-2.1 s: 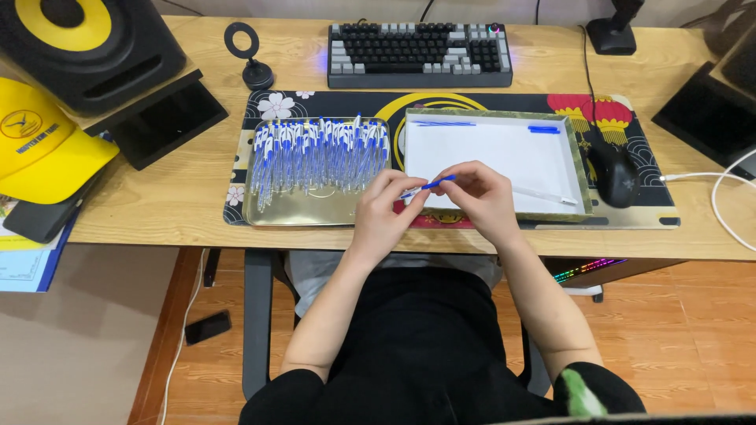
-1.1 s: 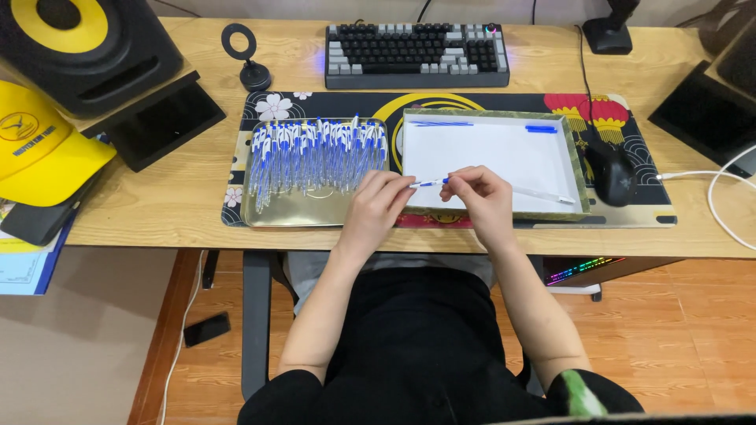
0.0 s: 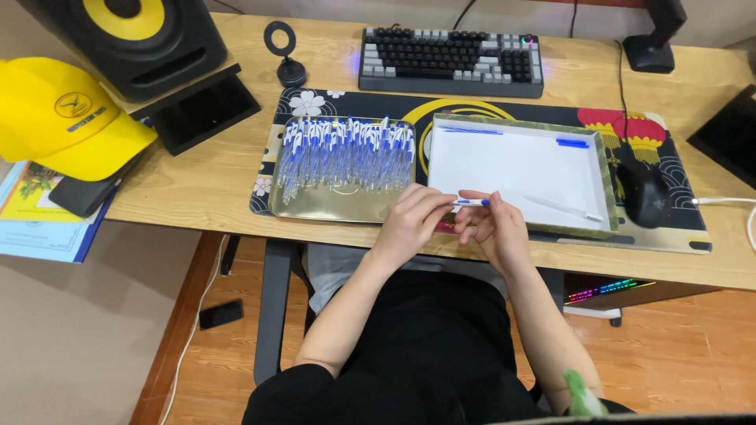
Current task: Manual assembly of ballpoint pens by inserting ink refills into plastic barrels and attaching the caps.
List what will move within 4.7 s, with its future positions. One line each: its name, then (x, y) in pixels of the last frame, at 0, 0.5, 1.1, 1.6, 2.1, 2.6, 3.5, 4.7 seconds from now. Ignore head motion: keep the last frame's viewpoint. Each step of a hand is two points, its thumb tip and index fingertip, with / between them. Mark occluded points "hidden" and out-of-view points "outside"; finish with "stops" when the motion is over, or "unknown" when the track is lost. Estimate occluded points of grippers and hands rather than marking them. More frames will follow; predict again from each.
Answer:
assembled blue and white ballpoint pen: (455, 203) (453, 203) (303, 142) hidden hidden hidden hidden hidden
clear pen barrel with white label: (562, 209) (562, 209) (562, 209) (562, 209) (562, 209) (562, 209) (557, 213) (536, 199)
left hand: (449, 205)/(455, 197) (451, 205)/(457, 197) (324, 142)/(314, 124) (337, 146)/(335, 138) (392, 185)/(395, 178) (430, 219)/(433, 187) (452, 223)/(450, 223) (404, 181)/(395, 161)
right hand: (495, 195)/(462, 192) (498, 196)/(468, 188) (543, 206)/(527, 205) (663, 180)/(678, 168) (628, 193)/(646, 168) (621, 195)/(644, 168) (544, 214)/(542, 213) (515, 173)/(510, 169)

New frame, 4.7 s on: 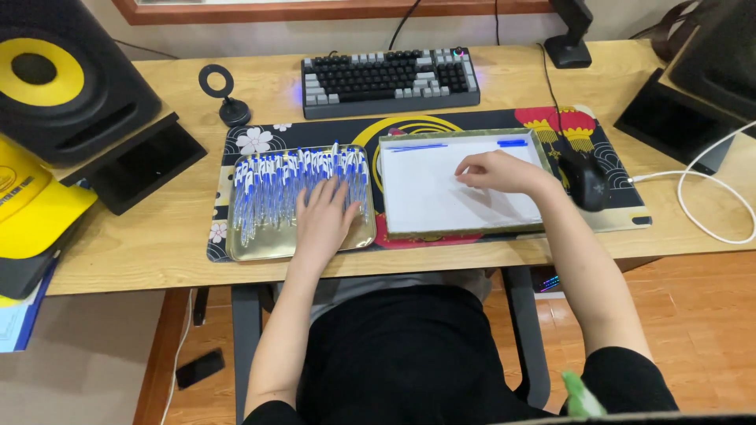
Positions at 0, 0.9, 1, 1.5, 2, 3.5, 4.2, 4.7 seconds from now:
clear pen barrel with white label: (487, 201) (515, 221) stops
clear ballpoint pen body with white label: hidden (336, 172) (341, 171) (344, 218) (344, 220) (348, 224) (348, 226) (361, 228)
blue pen cap: hidden (347, 150) (352, 148) (350, 194) (352, 194) (359, 199) (355, 203) (362, 208)
thin blue ink refill: hidden hidden hidden hidden hidden hidden (407, 150) (434, 168)
left hand: (358, 203)/(346, 185) (341, 173)/(336, 175) (344, 181)/(344, 181) (347, 230)/(341, 212) (347, 229)/(342, 213) (351, 230)/(349, 219) (352, 230)/(348, 221) (359, 234)/(364, 224)
right hand: (462, 180)/(457, 176) (593, 152)/(584, 156) (576, 166)/(583, 151) (567, 187)/(577, 164) (568, 188)/(579, 164) (428, 163)/(430, 160) (420, 151)/(418, 151) (424, 177)/(426, 170)

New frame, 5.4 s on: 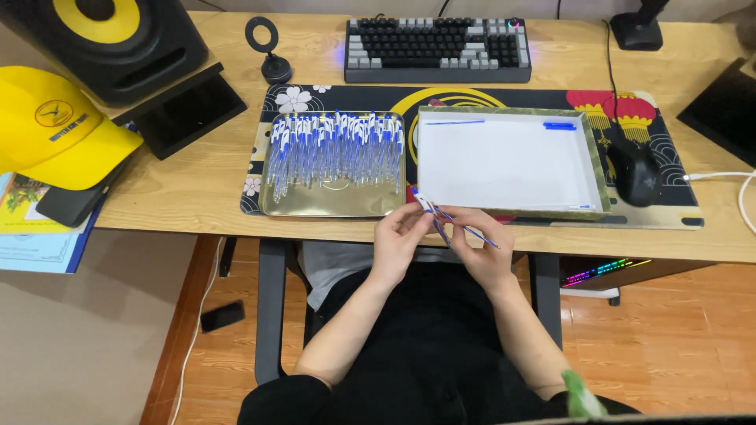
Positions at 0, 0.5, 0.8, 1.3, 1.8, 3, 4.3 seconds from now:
clear ballpoint pen body with white label: (432, 217) (427, 215) (431, 225) (435, 224) (442, 231) (444, 228) (446, 241)
blue pen cap: (417, 194) (406, 190) (421, 208) (449, 207) (464, 215) (555, 128) hidden
thin blue ink refill: (465, 228) (458, 241) (474, 222) (492, 211) (496, 221) (563, 138) (546, 132)
left hand: (432, 216)/(431, 204) (421, 211)/(419, 200) (433, 227)/(430, 216) (446, 231)/(436, 215) (453, 234)/(445, 223) (453, 236)/(452, 220) (451, 238)/(456, 225)
right hand: (447, 219)/(453, 223) (437, 224)/(431, 220) (453, 221)/(449, 220) (474, 209)/(462, 206) (461, 217)/(463, 210) (562, 144)/(560, 137) (531, 128)/(526, 133)

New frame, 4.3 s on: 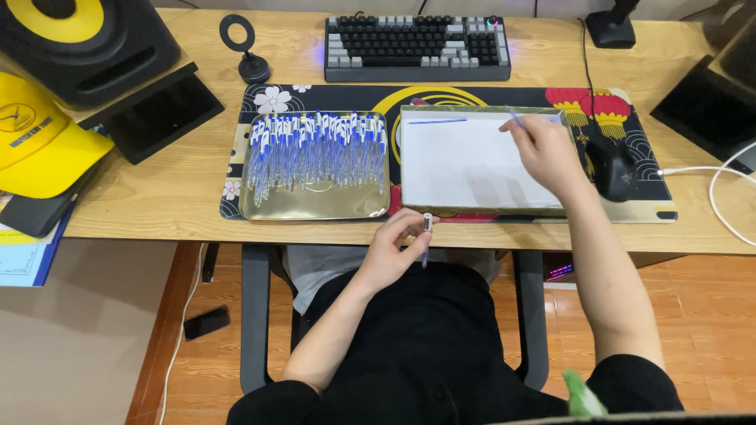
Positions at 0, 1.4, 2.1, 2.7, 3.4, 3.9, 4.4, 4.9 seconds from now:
clear ballpoint pen body with white label: (426, 238) (433, 183) (456, 103) (484, 162) (536, 193) (535, 201) stops
thin blue ink refill: (523, 128) (467, 183) (498, 109) (478, 144) (547, 171) (549, 170) (459, 191) (450, 158)
left hand: (432, 235)/(436, 223) (415, 219)/(414, 202) (423, 224)/(427, 213) (424, 223)/(427, 211) (426, 226)/(430, 215) stops
right hand: (508, 124)/(503, 130) (435, 190)/(428, 186) (458, 109)/(457, 95) (468, 165)/(473, 157) (530, 197)/(530, 187) (535, 195)/(537, 191) (434, 192)/(426, 178) (417, 180)/(411, 172)

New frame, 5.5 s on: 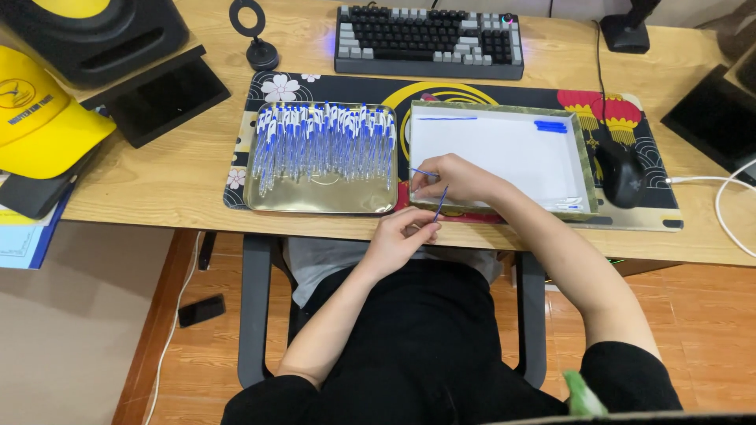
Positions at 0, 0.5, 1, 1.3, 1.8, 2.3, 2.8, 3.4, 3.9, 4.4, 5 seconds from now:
thin blue ink refill: (431, 175) (430, 177) (440, 194) (460, 133) (492, 177) (538, 239) (608, 335) (589, 352) hidden hidden (518, 246)
thin blue ink refill: (441, 205) (440, 206) (417, 192) (446, 122) (436, 119) (433, 116) (446, 116) stops
left hand: (436, 227)/(440, 217) (437, 226)/(442, 217) (425, 214)/(430, 204) (425, 218)/(432, 200) (427, 222)/(440, 214) (426, 222)/(439, 216) (429, 225)/(440, 220) (430, 225)/(441, 217) (433, 224)/(445, 216) (429, 214)/(442, 206) (393, 165)/(393, 159)
right hand: (415, 200)/(413, 191) (414, 202)/(415, 192) (417, 199)/(408, 196) (457, 134)/(451, 129) (449, 118)/(446, 117) (445, 117)/(450, 120) outside/(695, 416) outside outside/(568, 399) (589, 413)/(576, 412) (501, 238)/(488, 241)

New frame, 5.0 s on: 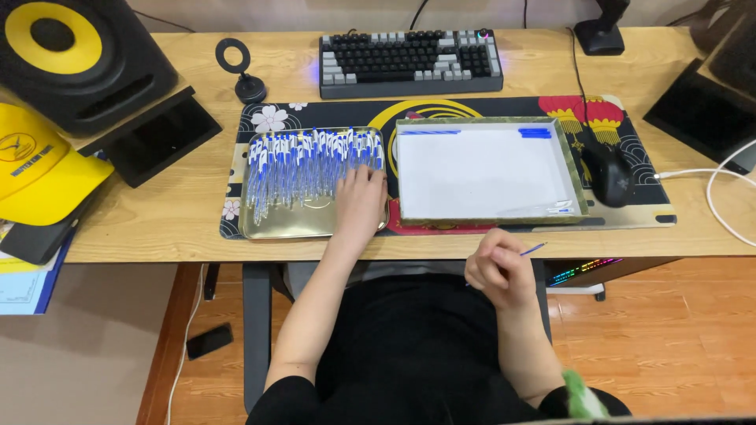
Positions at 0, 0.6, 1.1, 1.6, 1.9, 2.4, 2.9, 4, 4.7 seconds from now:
thin blue ink refill: (510, 259) (506, 255) (493, 253) (480, 250) (471, 241) (467, 242) (462, 244) (448, 260) (465, 231)
assembled blue and white ballpoint pen: hidden (371, 171) (446, 243) (412, 234) (409, 236) (410, 228) (402, 228) (409, 232) (409, 238)
left hand: (384, 185)/(383, 179) (373, 187)/(365, 191) (420, 264)/(433, 246) (415, 242)/(414, 223) (422, 250)/(430, 240) (412, 229)/(432, 230) (398, 219)/(418, 222) (408, 231)/(406, 221) (423, 245)/(415, 232)
right hand: (493, 251)/(481, 256) (481, 238)/(466, 236) (444, 225)/(440, 226) (485, 229)/(450, 212) (489, 214)/(452, 242) (451, 228)/(437, 243) (442, 232)/(429, 224) (417, 240)/(412, 235) (451, 223)/(433, 234)

